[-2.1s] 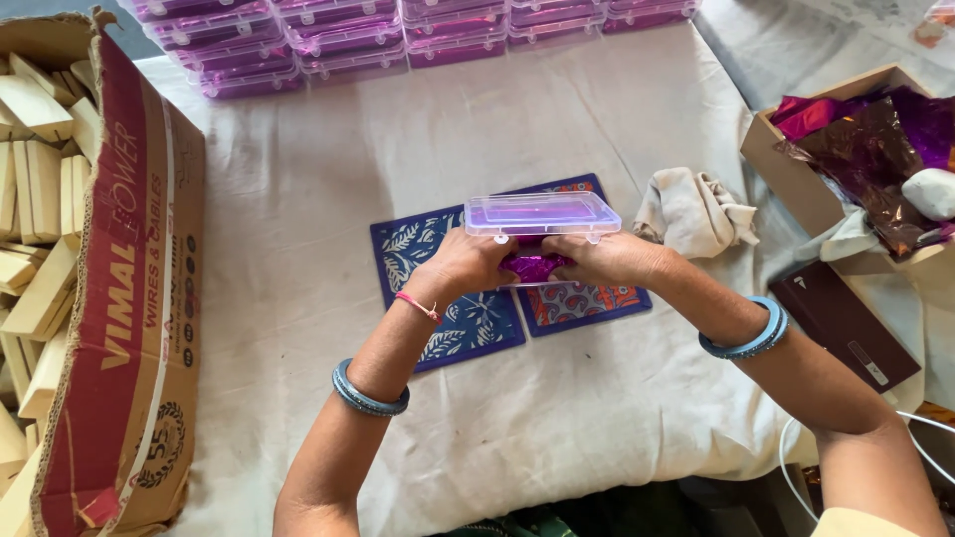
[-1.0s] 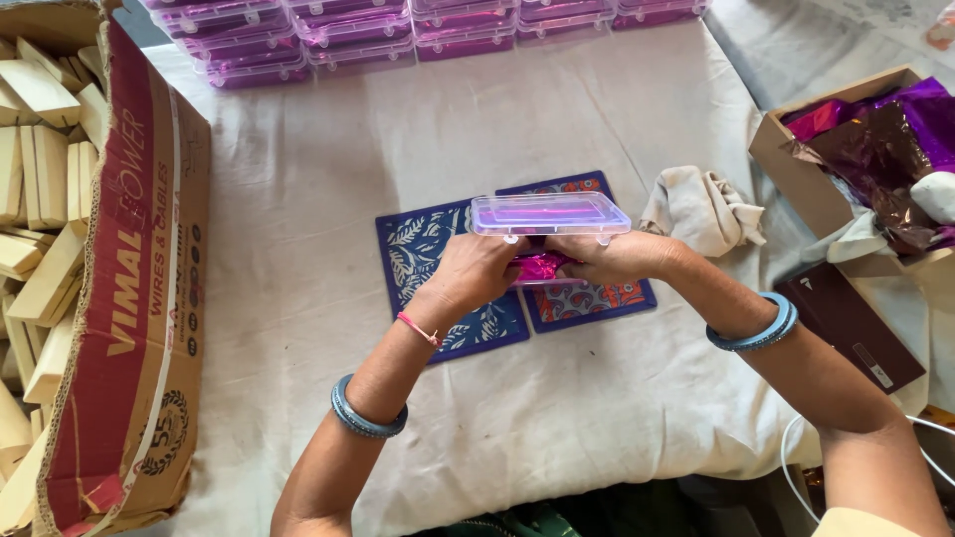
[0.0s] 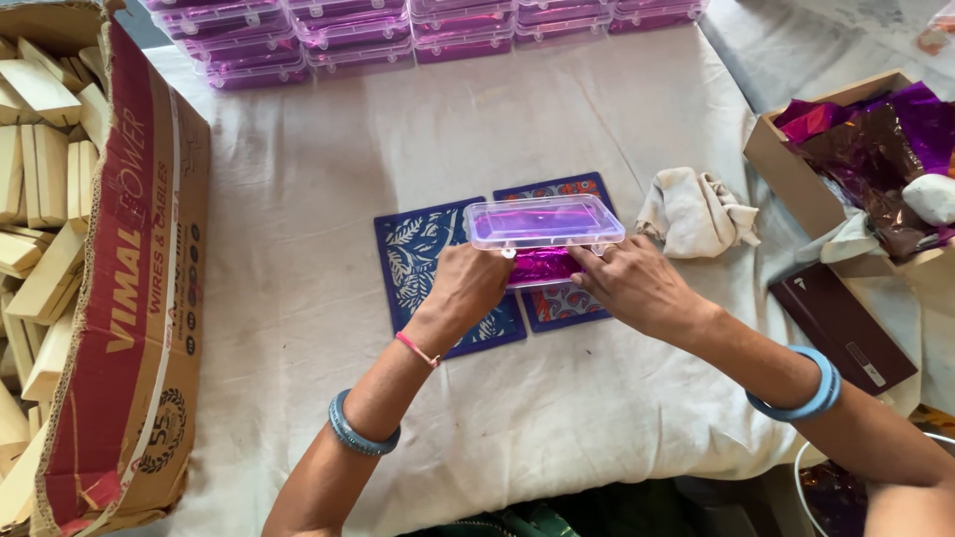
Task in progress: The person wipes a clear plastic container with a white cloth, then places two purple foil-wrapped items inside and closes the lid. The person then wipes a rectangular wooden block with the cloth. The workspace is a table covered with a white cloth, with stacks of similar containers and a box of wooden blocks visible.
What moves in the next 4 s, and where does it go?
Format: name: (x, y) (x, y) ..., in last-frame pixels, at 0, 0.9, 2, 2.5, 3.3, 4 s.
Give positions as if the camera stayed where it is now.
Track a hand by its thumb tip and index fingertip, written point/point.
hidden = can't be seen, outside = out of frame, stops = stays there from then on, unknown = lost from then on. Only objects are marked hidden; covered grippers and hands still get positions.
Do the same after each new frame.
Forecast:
left hand: (501, 265)/(497, 265) (523, 284)/(514, 256) (507, 280)/(520, 241) (517, 276)/(515, 242) (504, 282)/(500, 260) (520, 288)/(507, 265)
right hand: (577, 280)/(573, 245) (559, 285)/(574, 251) (554, 268)/(554, 253) (563, 277)/(554, 233) (565, 274)/(560, 245) (561, 288)/(557, 265)

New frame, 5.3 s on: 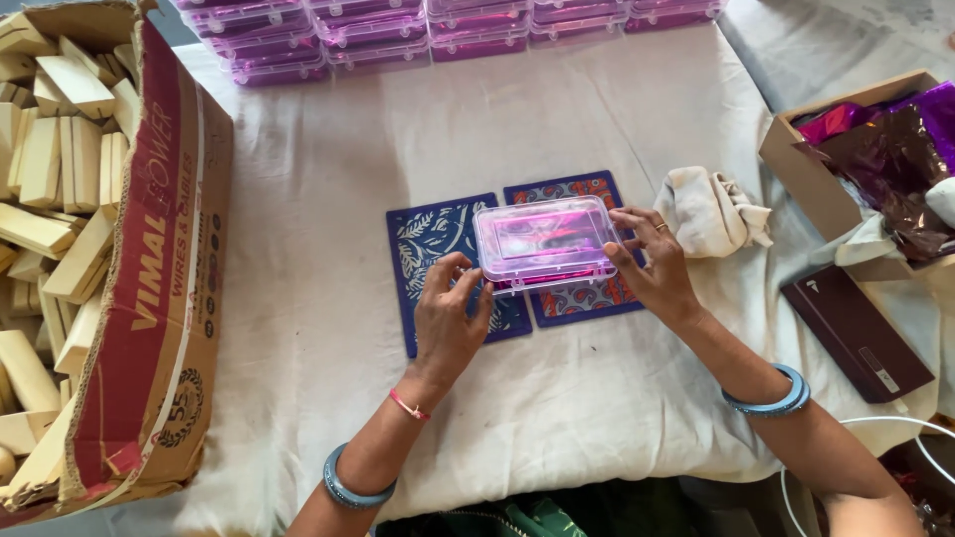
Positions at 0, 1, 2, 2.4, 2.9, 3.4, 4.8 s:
clear plastic container with hinged lid: (548, 245) (560, 239) (562, 241) (561, 220) (566, 215) (575, 224) outside
purple foil-wrapped item: (549, 261) (561, 254) (562, 256) (563, 238) (566, 230) (575, 240) outside
left hand: (490, 285)/(482, 274) (496, 292)/(496, 269) (500, 262)/(488, 264) (496, 244)/(488, 232) (504, 241)/(492, 227) (509, 242)/(494, 228) (496, 242)/(502, 239)
right hand: (605, 244)/(612, 213) (603, 255)/(615, 222) (618, 237)/(624, 220) (619, 245)/(619, 219) (634, 244)/(629, 215) (640, 252)/(637, 221) outside

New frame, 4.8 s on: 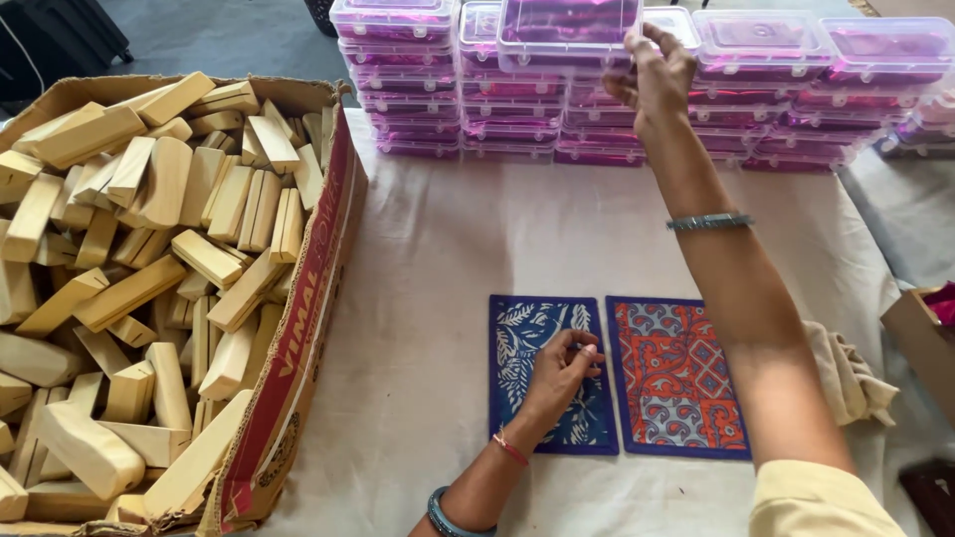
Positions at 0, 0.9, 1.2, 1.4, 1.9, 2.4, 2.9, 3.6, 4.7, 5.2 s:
clear plastic container with hinged lid: (569, 30) (507, 11) (513, 13) hidden hidden hidden hidden hidden hidden hidden
purple foil-wrapped item: (569, 34) (508, 17) (513, 16) hidden hidden hidden hidden hidden hidden hidden
white wiping cloth: (845, 376) (845, 376) (845, 376) (845, 376) (802, 357) (758, 330) (688, 332) (709, 344) (699, 341) (697, 341)
left hand: (592, 345)/(597, 342) (592, 344)/(596, 349) (595, 341)/(598, 345) (596, 345)/(596, 347) (617, 379)/(612, 375) (620, 384)/(616, 379) (626, 388)/(623, 381) (184, 249)/(173, 230) (114, 378)/(126, 372) unknown
right hand: (632, 38)/(642, 25) (567, 7)/(572, 5) (578, 178)/(569, 159) (599, 298)/(595, 281) (768, 380)/(793, 330) (769, 329)/(776, 314) (672, 348)/(678, 322) (694, 339)/(703, 327) (686, 341)/(695, 326) (685, 341)/(694, 325)

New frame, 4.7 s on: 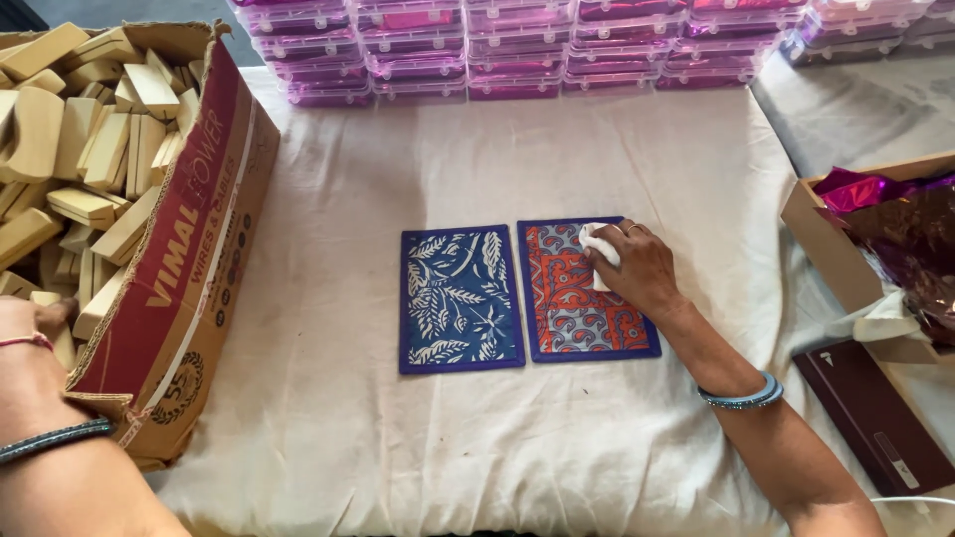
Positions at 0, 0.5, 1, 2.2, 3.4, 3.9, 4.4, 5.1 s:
white wiping cloth: (600, 251) (600, 252) (599, 246) (548, 230) (552, 242) (491, 296) (554, 256) (514, 286)
rectangular wooden block: hidden hidden hidden (520, 266) (519, 263) (540, 275) (519, 271) (500, 281)
right hand: (587, 252)/(596, 238) (587, 253)/(596, 238) (580, 264)/(588, 232) (543, 240)/(547, 220) (553, 242)/(552, 224) (493, 325)/(472, 305) (551, 256)/(552, 239) (506, 294)/(517, 269)

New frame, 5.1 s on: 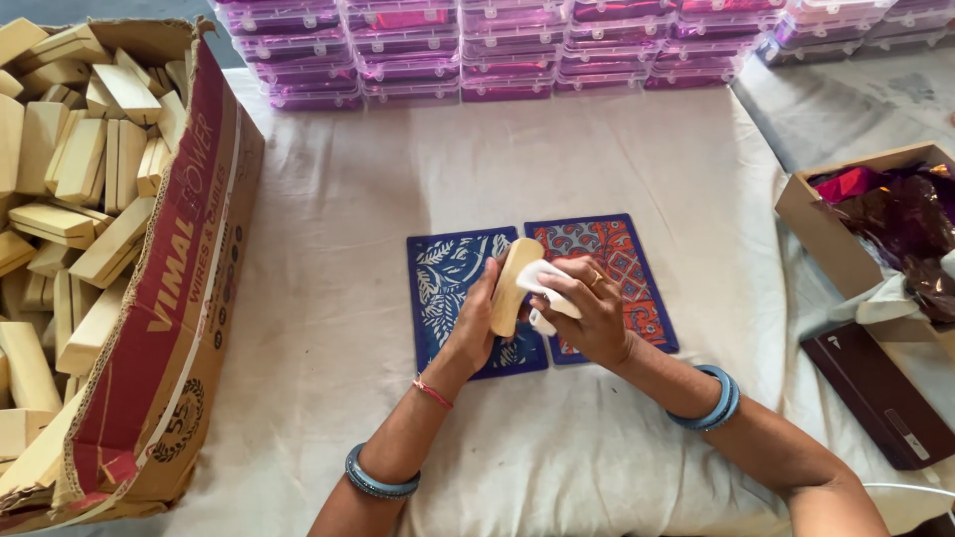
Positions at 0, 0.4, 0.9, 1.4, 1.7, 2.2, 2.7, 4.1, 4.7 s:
white wiping cloth: (548, 291) (512, 308) (508, 326) (526, 280) (508, 311) (549, 267) (532, 265) (510, 317) (521, 298)
rectangular wooden block: (513, 286) (512, 281) (499, 272) (513, 295) (514, 275) (513, 281) (512, 288) (509, 283) (505, 319)
left hand: (492, 261)/(521, 250) (462, 255)/(519, 250) (462, 255)/(498, 236) (476, 264)/(523, 254) (467, 257)/(519, 242) (510, 285)/(507, 231) (497, 282)/(512, 241) (460, 256)/(511, 240) (469, 257)/(528, 260)
right hand: (528, 300)/(539, 273) (517, 322)/(495, 299) (512, 342)/(494, 318) (521, 303)/(507, 281) (514, 332)/(494, 309) (544, 273)/(541, 240) (529, 279)/(523, 242) (511, 336)/(491, 317) (513, 316)/(495, 286)

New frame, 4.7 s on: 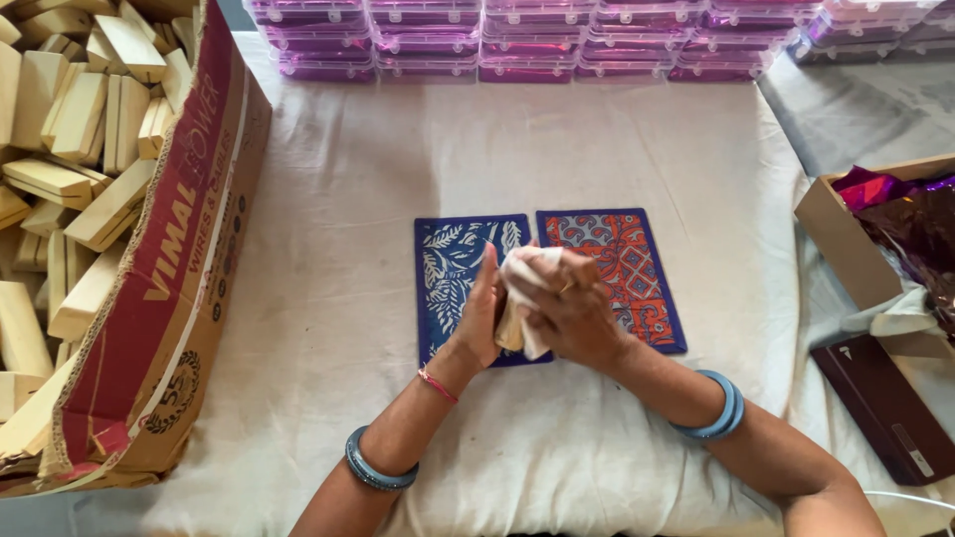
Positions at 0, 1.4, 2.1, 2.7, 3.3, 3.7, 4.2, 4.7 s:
white wiping cloth: (531, 289) (518, 329) (555, 284) (524, 318) (509, 330) (544, 278) (548, 276) (574, 265)
rectangular wooden block: (513, 310) (500, 275) (527, 321) (497, 274) (520, 276) (519, 300) (520, 308) (525, 288)
left hand: (480, 245)/(539, 250) (460, 238)/(511, 226) (545, 276)/(552, 276) (468, 243)/(497, 242) (482, 247)/(524, 254) (484, 248)/(547, 248) (496, 255)/(553, 263) (528, 260)/(547, 265)
right hand: (522, 308)/(506, 276) (511, 349)/(493, 331) (547, 275)/(547, 257) (505, 327)/(519, 261) (510, 344)/(488, 328) (535, 293)/(523, 263) (531, 294)/(527, 257) (572, 245)/(577, 224)

